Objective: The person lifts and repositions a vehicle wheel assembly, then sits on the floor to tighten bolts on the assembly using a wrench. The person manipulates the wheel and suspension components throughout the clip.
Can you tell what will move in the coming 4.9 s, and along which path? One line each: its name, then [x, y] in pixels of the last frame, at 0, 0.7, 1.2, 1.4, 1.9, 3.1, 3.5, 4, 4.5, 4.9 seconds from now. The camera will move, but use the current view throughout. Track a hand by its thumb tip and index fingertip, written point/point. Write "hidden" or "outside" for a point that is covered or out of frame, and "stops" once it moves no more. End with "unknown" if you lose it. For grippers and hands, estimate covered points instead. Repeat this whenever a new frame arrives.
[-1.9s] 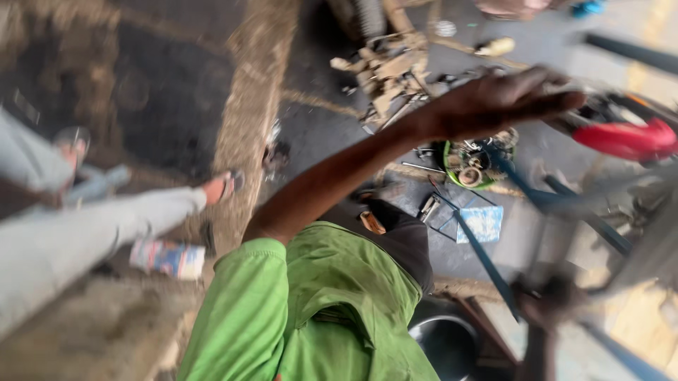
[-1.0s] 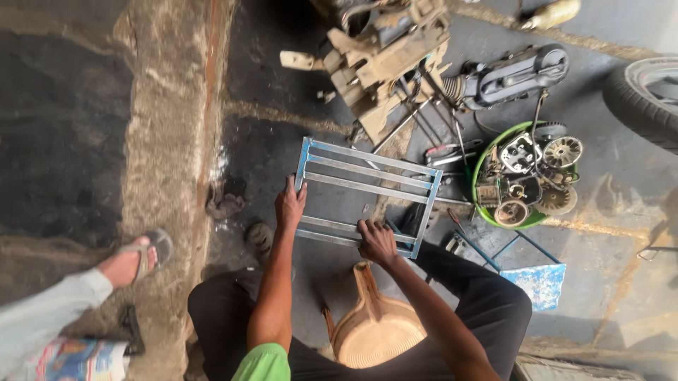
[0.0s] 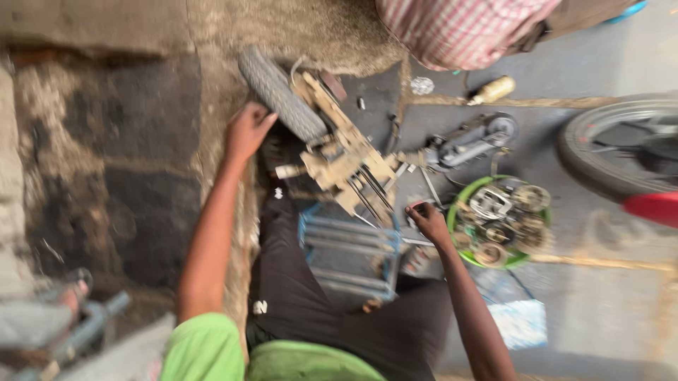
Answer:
scooter engine and wheel assembly: [323, 143] [317, 137] [311, 141] [312, 138] [307, 145] [309, 181] [322, 167] [322, 156] [328, 150] [318, 127]
left hand: [272, 116]/[259, 115] [308, 79]/[296, 87] [302, 90]/[290, 92] [304, 91]/[289, 88] [298, 96]/[286, 100] [270, 125]/[264, 127] [273, 122]/[270, 124] [284, 116]/[279, 119] [293, 110]/[286, 113] [285, 88]/[285, 94]
right hand: [409, 210]/[417, 212] [368, 204]/[377, 202] [369, 210]/[376, 210] [368, 211]/[372, 205] [367, 221]/[370, 214] [385, 266]/[392, 259] [391, 239]/[402, 225] [385, 217]/[391, 210] [395, 211]/[399, 205] [391, 188]/[393, 187]

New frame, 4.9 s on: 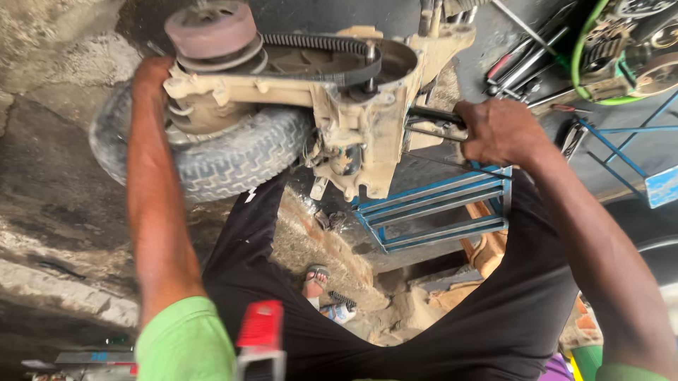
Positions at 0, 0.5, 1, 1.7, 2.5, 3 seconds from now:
blue metal slatted stand: [436, 206] [436, 206] [436, 206] [430, 191] [469, 214] [469, 214]
scooter engine and wheel assembly: [291, 106] [294, 92] [309, 95] stops
left hand: [179, 44]/[189, 50] [155, 7]/[109, 3] [312, 246]/[271, 251] [356, 201]/[344, 194] [307, 310]/[292, 303] [237, 323]/[212, 306]
right hand: [479, 141]/[477, 128] [469, 118]/[470, 75] [542, 174]/[558, 150] [509, 154]/[510, 152] [549, 208]/[554, 198] [515, 324]/[514, 320]

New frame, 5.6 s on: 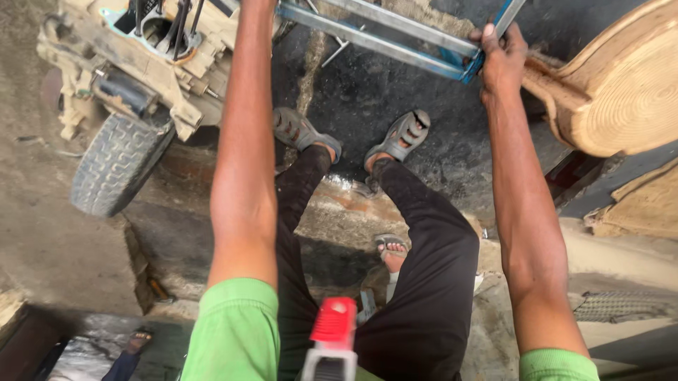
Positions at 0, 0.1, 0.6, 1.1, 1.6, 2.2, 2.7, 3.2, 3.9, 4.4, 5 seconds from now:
blue metal slatted stand: [397, 26] [398, 29] outside stops
scooter engine and wheel assembly: [127, 90] [127, 90] [127, 90] [127, 90] [129, 95] [126, 97] [130, 87] [144, 125] [212, 252] [334, 262] [333, 201]
right hand: [488, 30]/[487, 25] [479, 40]/[481, 39] [374, 163]/[373, 162] [291, 31]/[296, 36] [275, 17]/[275, 12] [286, 21]/[282, 18] [275, 27]/[273, 33] [302, 107]/[295, 104] [377, 291]/[375, 276] [409, 341]/[407, 321] [414, 308]/[406, 289]

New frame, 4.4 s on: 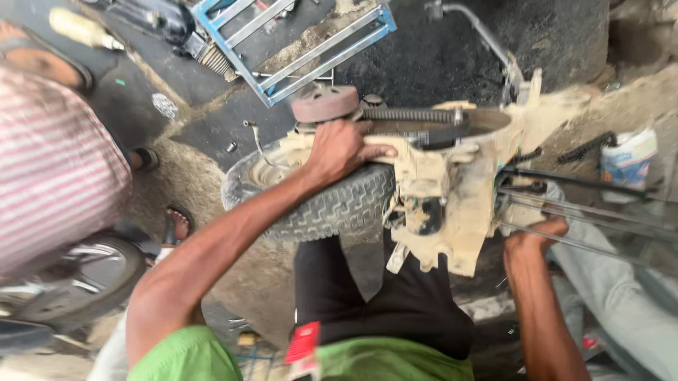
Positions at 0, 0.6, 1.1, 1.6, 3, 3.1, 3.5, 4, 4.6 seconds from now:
scooter engine and wheel assembly: [403, 175] [366, 136] [362, 95] [341, 53] [349, 67] [347, 64] [358, 88] [352, 80] [344, 77]
left hand: [384, 156]/[361, 143] [346, 104]/[330, 108] [331, 59]/[313, 69] [275, 61]/[247, 24] [363, 123]/[348, 116] [375, 117]/[352, 106] [296, 173]/[309, 168] [184, 191]/[207, 169] [172, 158]/[206, 146]
right hand: [548, 208]/[535, 194] [515, 173]/[499, 165] [508, 110]/[493, 110] [510, 55]/[492, 53] [531, 29]/[511, 46] [533, 24]/[514, 44] [535, 37]/[523, 40] [548, 34]/[540, 55] [547, 24]/[537, 35]

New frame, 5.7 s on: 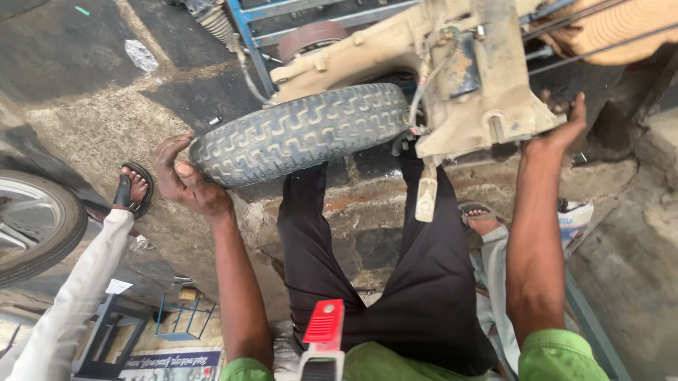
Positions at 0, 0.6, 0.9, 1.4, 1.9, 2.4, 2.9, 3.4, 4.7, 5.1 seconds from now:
scooter engine and wheel assembly: [397, 90] [399, 87] [398, 96] [380, 109] [380, 109] [398, 103] [408, 124] [415, 94] [400, 105] [404, 113]
tan round plastic stool: [614, 30] [614, 30] [614, 30] [614, 30] [614, 30] outside outside outside outside outside
left hand: [182, 172]/[183, 144] [222, 166]/[192, 138] [247, 183]/[199, 153] [451, 230]/[432, 209] [447, 212]/[415, 209] [472, 122]/[464, 133] [484, 120]/[476, 149] [477, 117]/[463, 137] [470, 120]/[457, 140] [470, 119]/[452, 136]
right hand: [583, 93]/[565, 96] [560, 106]/[534, 97] [561, 117]/[537, 104] [573, 196]/[572, 187] [660, 129]/outside [584, 27]/[572, 7] outside outside outside outside

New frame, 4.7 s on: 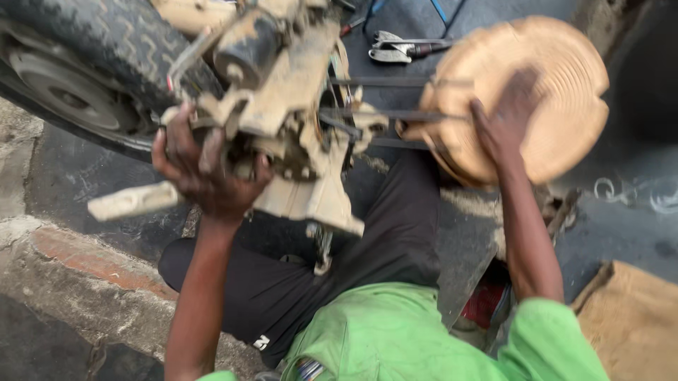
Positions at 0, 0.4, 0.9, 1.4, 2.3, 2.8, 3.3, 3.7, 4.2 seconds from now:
scooter engine and wheel assembly: [201, 90] [209, 118] [229, 128] [226, 133] [253, 129] [227, 129] [221, 135] [197, 139] [184, 155]
tan round plastic stool: [521, 101] [502, 118] [497, 129] [495, 113] stops
left hand: [258, 151]/[214, 130] [258, 148]/[212, 125] [252, 138]/[204, 118] [246, 143]/[198, 118] [294, 134]/[244, 94] [321, 156]/[241, 129] [303, 138]/[251, 137] [286, 163]/[239, 154] [252, 208]/[201, 199]
right hand: [465, 98]/[514, 67] [451, 92]/[501, 64] [440, 152]/[438, 149] [392, 190]/[390, 187] [376, 206]/[380, 199] [357, 218]/[353, 213] [387, 141]/[380, 151] [344, 166]/[335, 174] [313, 214]/[297, 215]

